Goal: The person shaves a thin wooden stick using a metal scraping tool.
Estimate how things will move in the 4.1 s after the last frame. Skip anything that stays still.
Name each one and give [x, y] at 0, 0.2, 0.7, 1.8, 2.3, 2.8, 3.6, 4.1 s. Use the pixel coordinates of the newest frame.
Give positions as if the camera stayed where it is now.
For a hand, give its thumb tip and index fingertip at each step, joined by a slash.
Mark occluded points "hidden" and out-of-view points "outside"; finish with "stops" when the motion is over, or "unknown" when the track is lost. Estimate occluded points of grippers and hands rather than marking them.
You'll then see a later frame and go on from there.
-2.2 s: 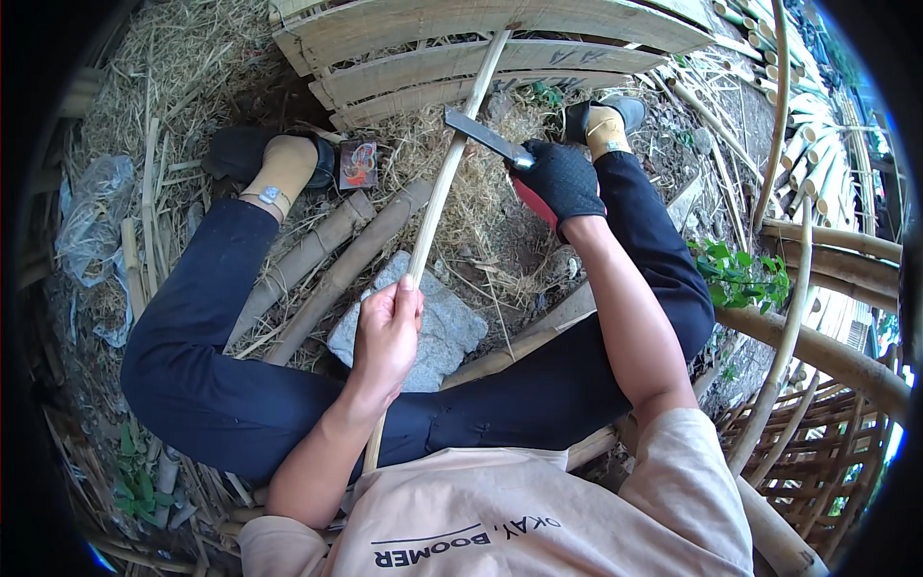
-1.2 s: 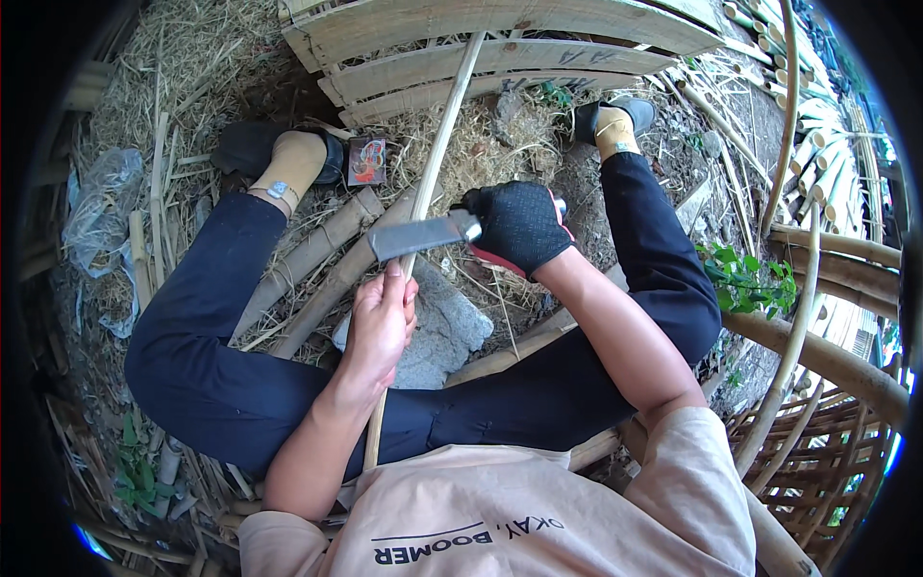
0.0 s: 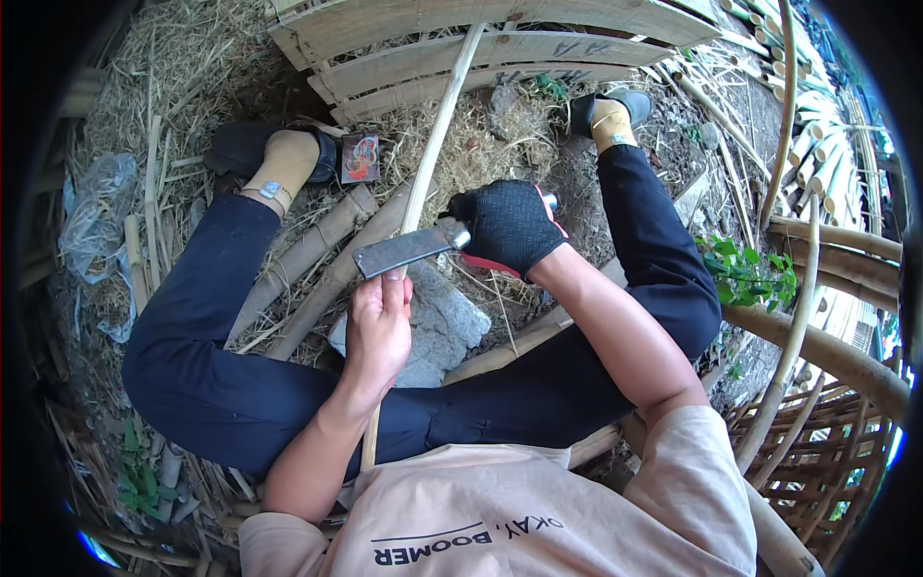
metal scraping knife: [415, 247] [444, 181] [455, 170] [466, 148] [426, 221] [421, 216] [439, 182] [426, 194]
right hand: [471, 238]/[468, 228] [486, 198]/[486, 188] [478, 195]/[490, 184] [500, 178]/[503, 170] [463, 229]/[471, 219] [473, 214]/[468, 202] [468, 199]/[479, 185] [475, 200]/[476, 193]

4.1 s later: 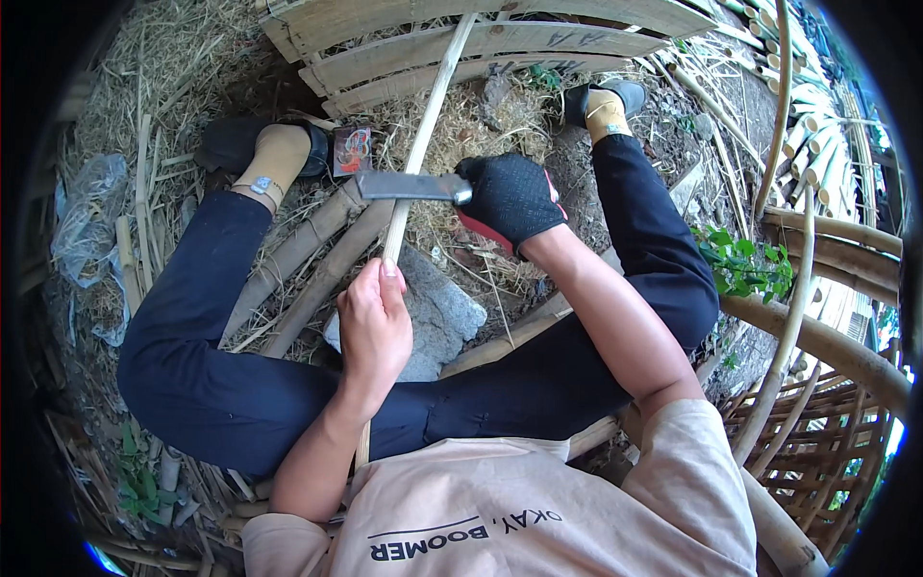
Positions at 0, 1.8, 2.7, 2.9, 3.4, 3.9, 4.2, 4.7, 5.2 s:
metal scraping knife: [418, 186] [468, 123] [462, 121] [496, 105] [436, 160] [510, 100] [438, 165] [458, 129] [478, 107]
right hand: [468, 191]/[469, 184] [491, 152]/[504, 141] [498, 152]/[501, 148] [516, 136]/[524, 132] [476, 180]/[480, 173] [530, 133]/[538, 129] [480, 180]/[487, 169] [492, 155]/[495, 149] [485, 140]/[504, 138]

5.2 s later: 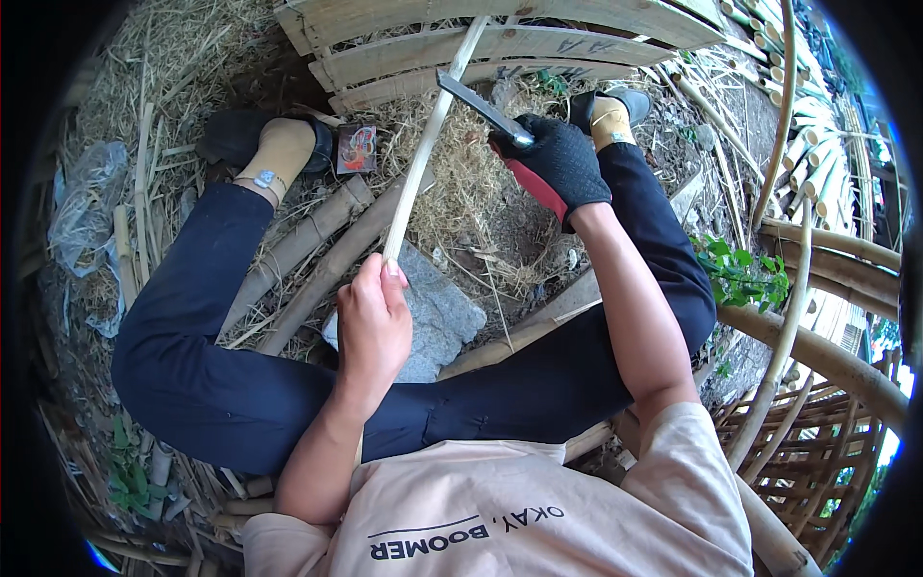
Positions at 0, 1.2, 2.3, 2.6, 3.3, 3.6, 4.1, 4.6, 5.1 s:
thin pale wooden stick: [398, 232] [416, 229] [415, 229] [424, 229] [407, 233] [416, 230] [406, 229] stops
metal scraping knife: [487, 110] [437, 162] [457, 143] [508, 105] [438, 160] [458, 134] [471, 130] [435, 172] [494, 106]
left hand: [390, 267]/[394, 282] [402, 268]/[404, 287] [397, 275]/[400, 292] [402, 286]/[404, 304] [394, 273]/[401, 291] [402, 280]/[403, 298] [394, 270]/[400, 287] [401, 271]/[406, 296] [400, 263]/[408, 291]
right hand: [494, 143]/[511, 141] [484, 181]/[484, 174] [502, 159]/[498, 151] [544, 128]/[546, 122] [481, 180]/[487, 173] [498, 158]/[501, 149] [493, 161]/[506, 149] [485, 177]/[485, 170] [510, 139]/[526, 132]

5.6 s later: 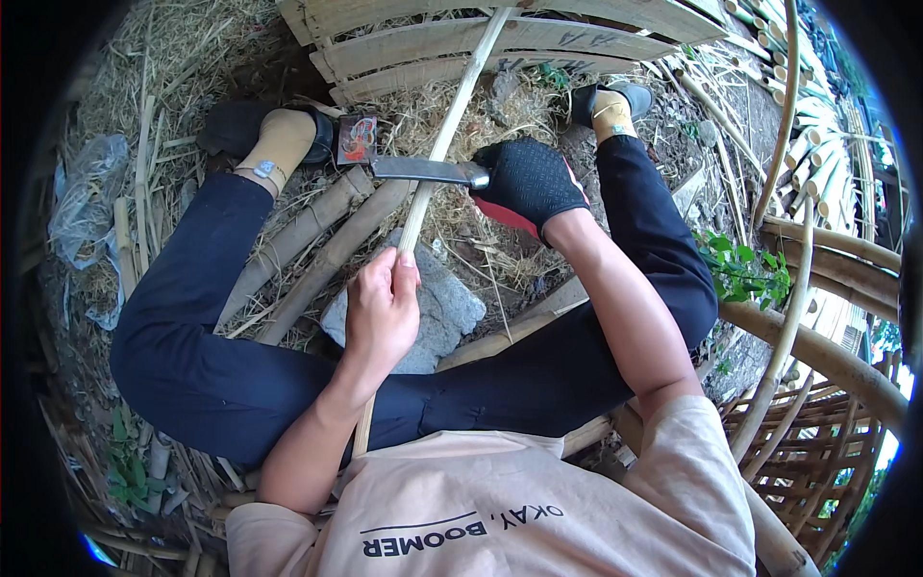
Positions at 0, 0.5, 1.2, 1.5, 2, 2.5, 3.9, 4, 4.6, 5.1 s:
thin pale wooden stick: [412, 224] [433, 223] [425, 220] [425, 217] [421, 237] [407, 230] [411, 215] [411, 214] [410, 217] [419, 222]
metal scraping knife: [434, 170] [525, 81] [541, 105] [582, 101] [567, 121] [455, 162] [432, 183] [431, 181] [516, 100] [515, 146]
left hand: [406, 252]/[408, 285] [423, 263]/[422, 296] [426, 262]/[419, 266] [338, 264]/[292, 216] [398, 332]/[386, 309] [398, 245]/[409, 273] [401, 228]/[415, 260] [399, 226]/[413, 257] [399, 235]/[413, 266] [408, 229]/[421, 258]
right hand: [479, 182]/[483, 172] [532, 115]/[546, 118] [562, 145]/[577, 127] [587, 140]/[607, 143] [584, 167]/[594, 148] [479, 199]/[502, 180] [465, 178]/[460, 167] [466, 176]/[460, 165] [530, 123]/[540, 125] [546, 169]/[566, 147]

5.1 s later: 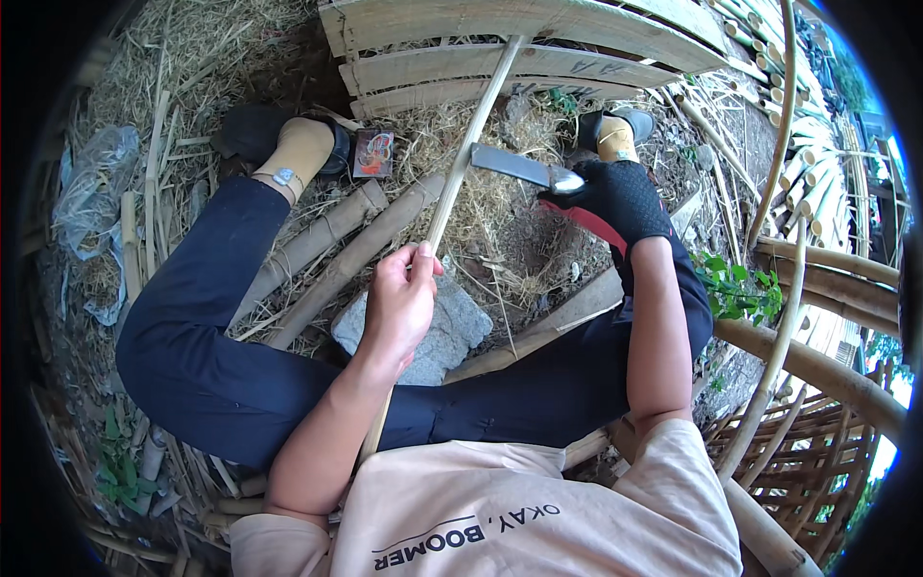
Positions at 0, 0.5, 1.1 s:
metal scraping knife: [526, 169] [452, 208] [446, 192]
right hand: [555, 192]/[573, 172] [497, 222]/[501, 204] [493, 194]/[497, 185]

